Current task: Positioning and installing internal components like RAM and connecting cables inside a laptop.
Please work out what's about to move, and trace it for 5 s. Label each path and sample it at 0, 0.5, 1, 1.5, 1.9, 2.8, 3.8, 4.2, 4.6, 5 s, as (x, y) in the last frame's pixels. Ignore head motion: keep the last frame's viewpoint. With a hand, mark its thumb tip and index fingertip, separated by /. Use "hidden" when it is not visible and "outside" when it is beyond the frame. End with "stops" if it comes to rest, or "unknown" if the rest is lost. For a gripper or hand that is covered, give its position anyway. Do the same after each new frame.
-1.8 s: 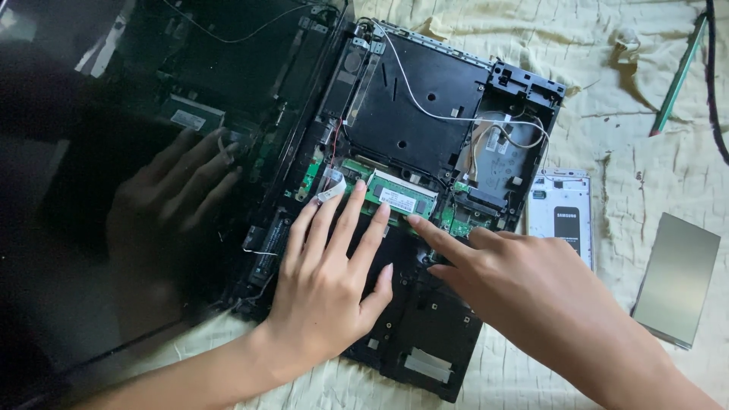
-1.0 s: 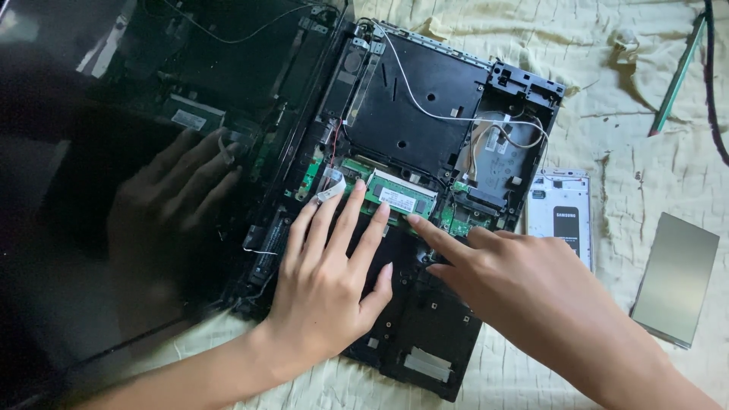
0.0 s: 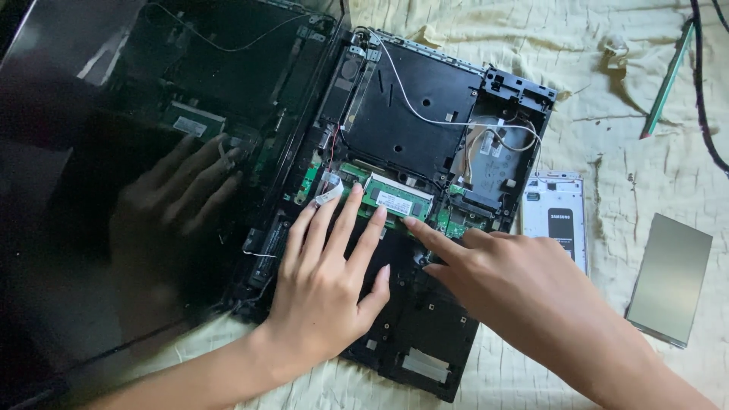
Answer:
right hand: (436, 279)/(406, 212) (436, 278)/(407, 213) (434, 276)/(407, 213) (429, 270)/(407, 214) (428, 267)/(407, 213) (432, 275)/(404, 211) (518, 278)/(518, 283) (522, 271)/(520, 284) (536, 273)/(514, 282) (496, 268)/(530, 272)

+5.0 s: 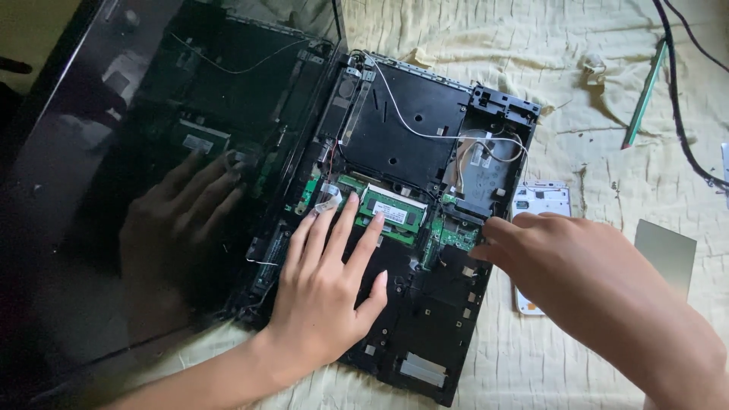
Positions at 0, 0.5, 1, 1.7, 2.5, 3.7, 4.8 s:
right hand: (488, 273)/(520, 276) (484, 271)/(519, 280) (479, 269)/(518, 281) (480, 272)/(513, 280) (477, 273)/(510, 280) (495, 263)/(518, 253) (482, 219)/(514, 220)

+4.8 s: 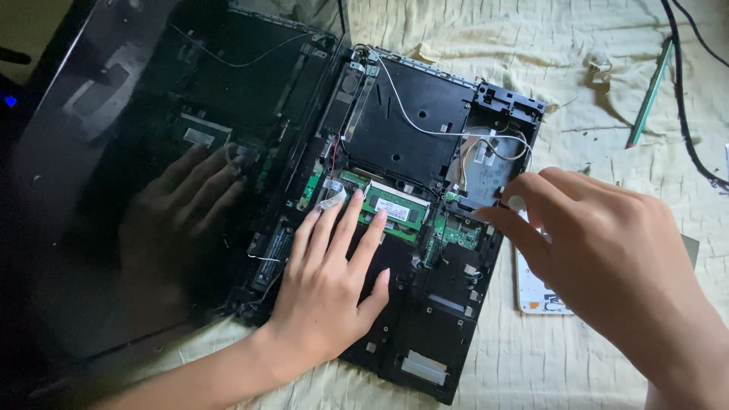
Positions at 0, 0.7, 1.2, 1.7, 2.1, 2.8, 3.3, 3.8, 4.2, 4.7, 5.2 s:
white precision screwdriver: (516, 204) (517, 212) (528, 204) (528, 203) (537, 192) (531, 179) (530, 180) (529, 180) (529, 181) (534, 178) (540, 174)
right hand: (488, 216)/(521, 217) (493, 220)/(512, 218) (500, 211)/(522, 218) (500, 210)/(525, 220) (507, 205)/(524, 203) (520, 189)/(520, 179) (525, 190)/(523, 185) (524, 191)/(519, 177) (522, 191)/(526, 189) (512, 188)/(516, 184) (530, 191)/(522, 173)

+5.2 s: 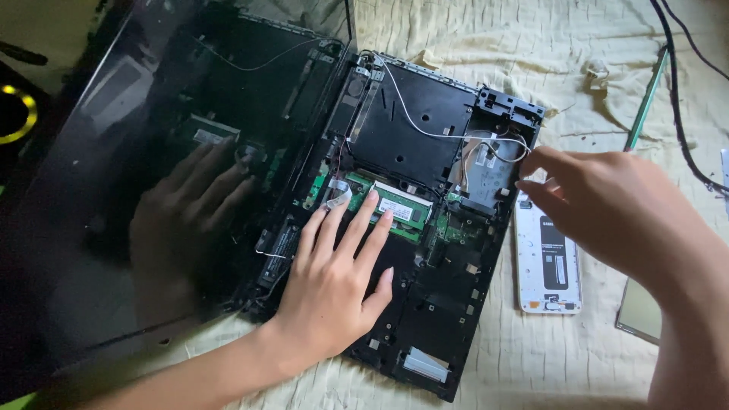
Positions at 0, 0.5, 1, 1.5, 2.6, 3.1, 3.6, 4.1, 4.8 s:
white precision screwdriver: (539, 177) (671, 124) (621, 119) (474, 166) (467, 189) (462, 178) (458, 166) (460, 167) (452, 169)
left hand: (391, 272)/(391, 213) (391, 272)/(392, 213) (393, 271)/(396, 211) (394, 271)/(399, 204) stops
right hand: (530, 193)/(521, 176) (638, 108)/(643, 98) (599, 108)/(598, 95) (456, 175)/(448, 151) (449, 175)/(435, 163) (446, 169)/(448, 167) (447, 171)/(444, 171) (448, 176)/(446, 170) (449, 178)/(440, 163)

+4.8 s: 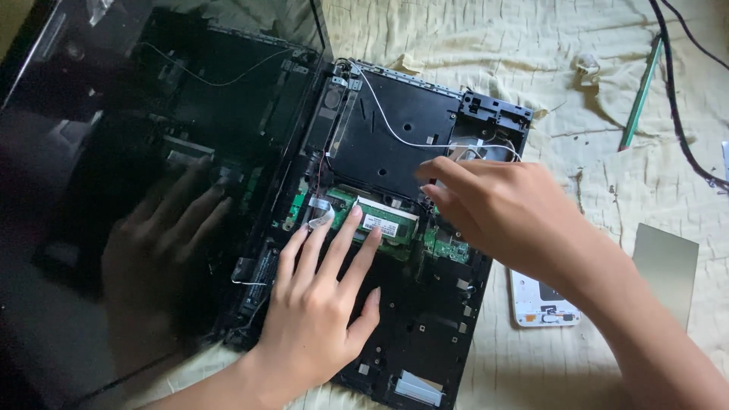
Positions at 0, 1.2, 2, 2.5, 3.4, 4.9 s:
white precision screwdriver: (434, 186) (452, 208) (558, 128) (555, 120) (492, 119) (479, 106)
right hand: (431, 196)/(422, 180) (432, 200)/(410, 173) (535, 114)/(535, 106) (531, 101)/(536, 90) (481, 116)/(484, 92) (467, 104)/(449, 63)

